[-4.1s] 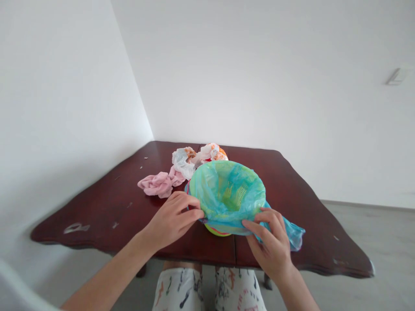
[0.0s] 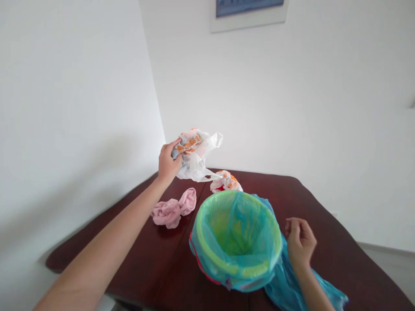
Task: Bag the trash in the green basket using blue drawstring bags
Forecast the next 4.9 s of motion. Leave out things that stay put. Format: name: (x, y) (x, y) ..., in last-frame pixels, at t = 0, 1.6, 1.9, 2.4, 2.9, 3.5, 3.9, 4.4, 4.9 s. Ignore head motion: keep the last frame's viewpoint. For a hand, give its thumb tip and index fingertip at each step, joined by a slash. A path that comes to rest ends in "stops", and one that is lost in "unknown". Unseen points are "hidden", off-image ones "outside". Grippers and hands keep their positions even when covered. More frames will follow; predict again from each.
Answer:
blue bag with red drawstring: (236, 239) (236, 239) (236, 239) (232, 228) (240, 234) (240, 236) (241, 231) (239, 229) (242, 225)
crumpled white plastic bag with orange print: (195, 155) (239, 246) (236, 250) stops
left hand: (179, 154)/(180, 141) (248, 250)/(236, 238) (224, 217)/(233, 222) (199, 258)/(207, 257) (201, 261)/(204, 262) (217, 249)/(215, 246) (197, 247)/(202, 253) (209, 236)/(213, 233) (212, 249)/(214, 251)
right hand: (294, 217)/(288, 221) (241, 224)/(245, 244) (297, 257)/(287, 244) (262, 272)/(256, 269) (276, 265)/(270, 265) (262, 270)/(261, 258) (287, 269)/(273, 255) (268, 270)/(277, 252) (282, 262)/(281, 252)

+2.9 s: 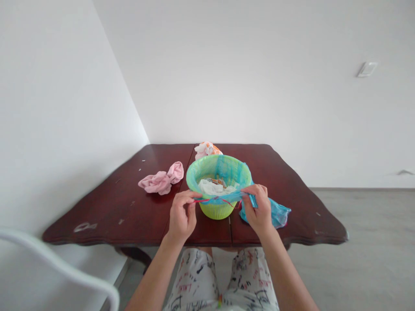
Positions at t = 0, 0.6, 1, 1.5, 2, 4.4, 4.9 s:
left hand: (191, 202)/(193, 201) (202, 190)/(201, 190) (187, 194)/(192, 197) (196, 186)/(199, 184) (199, 193)/(201, 193) (205, 160)/(208, 171) unknown
right hand: (244, 194)/(240, 195) (236, 200)/(235, 193) (251, 196)/(243, 190) (240, 200)/(246, 188) (251, 197)/(250, 191) (239, 158)/(234, 167) unknown

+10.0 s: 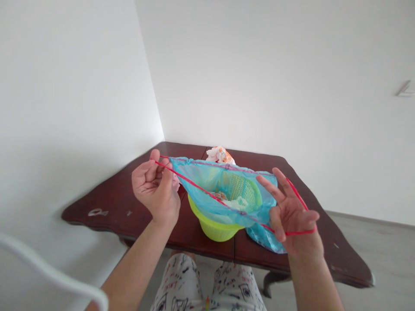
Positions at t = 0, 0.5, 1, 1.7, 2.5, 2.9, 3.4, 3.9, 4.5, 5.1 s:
blue bag with red drawstring: (226, 192) (226, 201) (232, 190) (235, 208) (234, 190) (239, 198) (244, 222) (246, 222) (244, 211) (238, 221)
left hand: (172, 164)/(153, 164) (125, 170)/(165, 169) (140, 172)/(203, 164) (191, 172)/(190, 178) (136, 165)/(197, 166) (168, 180)/(197, 171) (252, 205)/(248, 183) (245, 196)/(245, 193) (200, 163)/(204, 171) (218, 186)/(211, 206)
right hand: (319, 216)/(277, 171) (305, 288)/(265, 187) (351, 232)/(277, 178) (291, 193)/(280, 197) (380, 221)/(306, 182) (398, 227)/(299, 181) (310, 176)/(251, 193) (343, 181)/(266, 195) (407, 199)/(339, 190) (220, 197)/(221, 192)

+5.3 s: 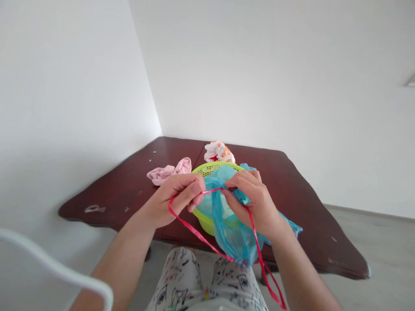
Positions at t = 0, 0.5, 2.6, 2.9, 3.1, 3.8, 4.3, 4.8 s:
blue bag with red drawstring: (232, 216) (228, 206) (216, 220) (201, 185) (215, 220) (215, 218) (223, 221) (220, 215)
left hand: (202, 182)/(192, 207) (150, 151)/(174, 186) (240, 196)/(236, 207) unknown
right hand: (223, 192)/(224, 194) (284, 184)/(266, 186) (222, 178)/(207, 165) (216, 166)/(203, 158) (225, 161)/(218, 147) (249, 215)/(245, 217) (237, 200)/(229, 177) (244, 197)/(243, 203)

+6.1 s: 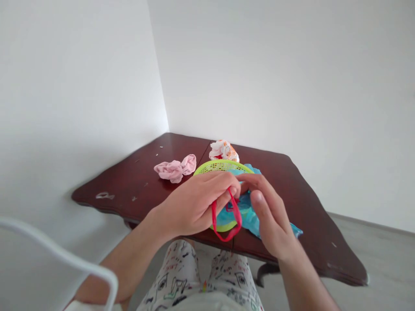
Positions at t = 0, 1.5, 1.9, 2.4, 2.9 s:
blue bag with red drawstring: (233, 213) (236, 196) (232, 198) stops
left hand: (234, 189)/(234, 200) (218, 225)/(212, 239) (192, 204)/(206, 210) (181, 198)/(175, 210) (150, 273)/(141, 267)
right hand: (254, 195)/(235, 182) (269, 167)/(269, 175) (279, 177)/(282, 185) (305, 182)/(306, 187) (293, 181)/(292, 183)

